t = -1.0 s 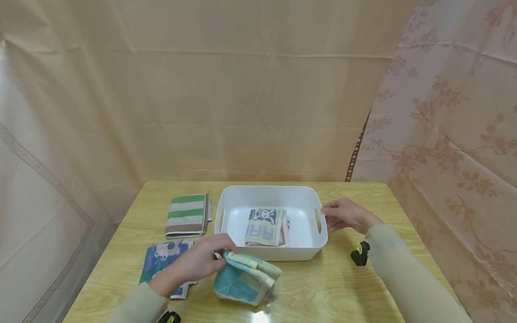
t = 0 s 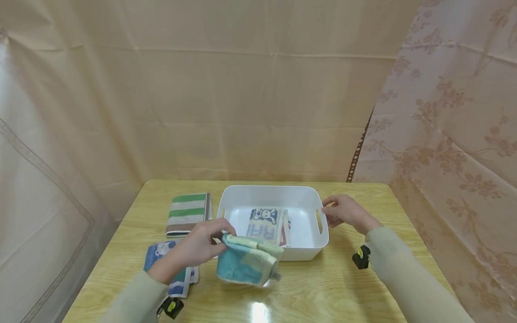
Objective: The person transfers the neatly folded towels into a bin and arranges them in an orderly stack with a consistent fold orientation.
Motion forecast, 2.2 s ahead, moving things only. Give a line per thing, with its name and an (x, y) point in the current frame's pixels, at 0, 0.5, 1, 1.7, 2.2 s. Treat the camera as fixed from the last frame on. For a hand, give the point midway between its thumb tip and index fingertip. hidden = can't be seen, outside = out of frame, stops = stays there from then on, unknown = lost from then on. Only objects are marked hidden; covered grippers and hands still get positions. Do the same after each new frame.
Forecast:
teal and pale yellow towel: (248, 261) (249, 252) (251, 245) (253, 238) (252, 236)
left hand: (235, 242) (234, 236) (235, 228) (235, 222) (234, 221)
right hand: (322, 208) (323, 196) (307, 197) (286, 204) (278, 209)

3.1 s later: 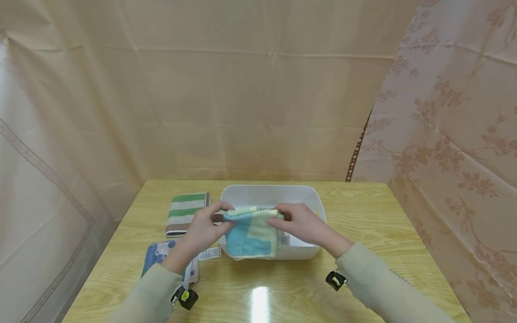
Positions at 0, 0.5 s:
left hand: (236, 218) (236, 207)

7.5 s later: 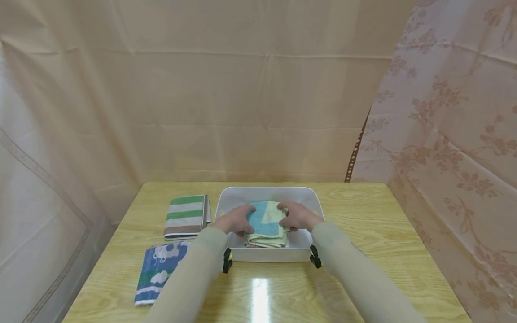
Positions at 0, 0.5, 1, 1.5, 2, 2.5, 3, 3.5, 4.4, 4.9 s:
left hand: (256, 221) (256, 222) (256, 222) (256, 222) (254, 221) (249, 212) (237, 208) (223, 209) (198, 213) (187, 218)
right hand: (279, 215) (280, 217) (282, 219) (282, 220) (285, 217) (292, 209) (303, 202) (315, 200) (320, 211) (319, 212)

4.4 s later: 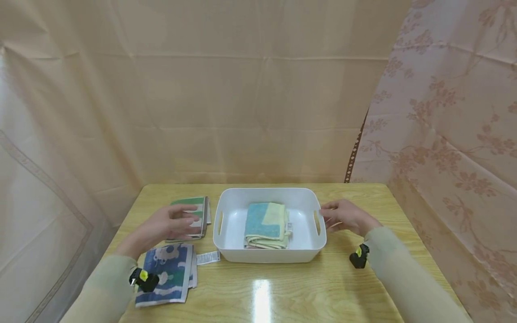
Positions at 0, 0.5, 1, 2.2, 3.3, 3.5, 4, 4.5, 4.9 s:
left hand: (198, 214) (187, 219) (175, 226) (154, 241) (152, 251) (152, 252) (153, 253) (154, 255) (156, 260)

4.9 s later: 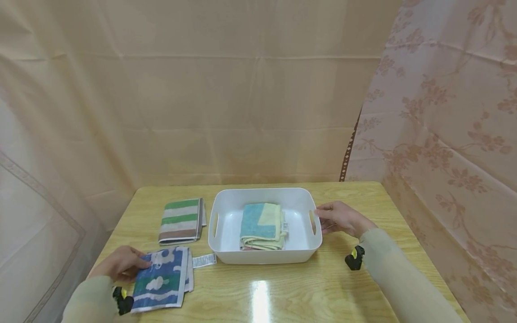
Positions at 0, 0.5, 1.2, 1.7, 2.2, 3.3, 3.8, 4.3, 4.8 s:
blue cartoon-patterned towel: (162, 279) (162, 279) (162, 280) (165, 281) (172, 282) (191, 279) (200, 275) (208, 272) (215, 268)
left hand: (151, 263) (150, 264) (153, 261) (157, 259) (168, 253) (191, 252) (199, 250) (205, 246) (212, 242)
right hand: (314, 212) (314, 212) (315, 212) (314, 212) (315, 212) (314, 210) (314, 209) (316, 203) (298, 207)

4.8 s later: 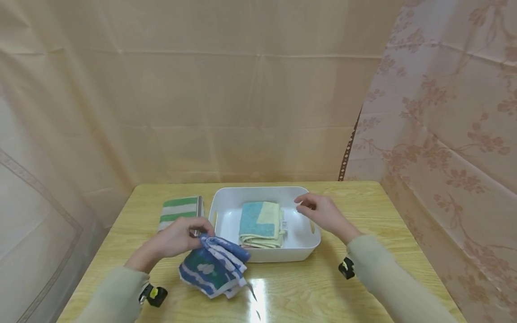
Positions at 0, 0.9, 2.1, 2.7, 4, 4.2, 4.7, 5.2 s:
blue cartoon-patterned towel: (214, 266) (229, 260) (233, 258) (233, 258) (248, 252) (252, 249) (254, 244) (255, 244)
left hand: (211, 240) (223, 235) (229, 233) (229, 233) (231, 224) (231, 223) (237, 228) (242, 232)
right hand: (297, 206) (267, 227) (251, 243) (248, 250) (260, 227) (263, 223) (269, 215) (270, 214)

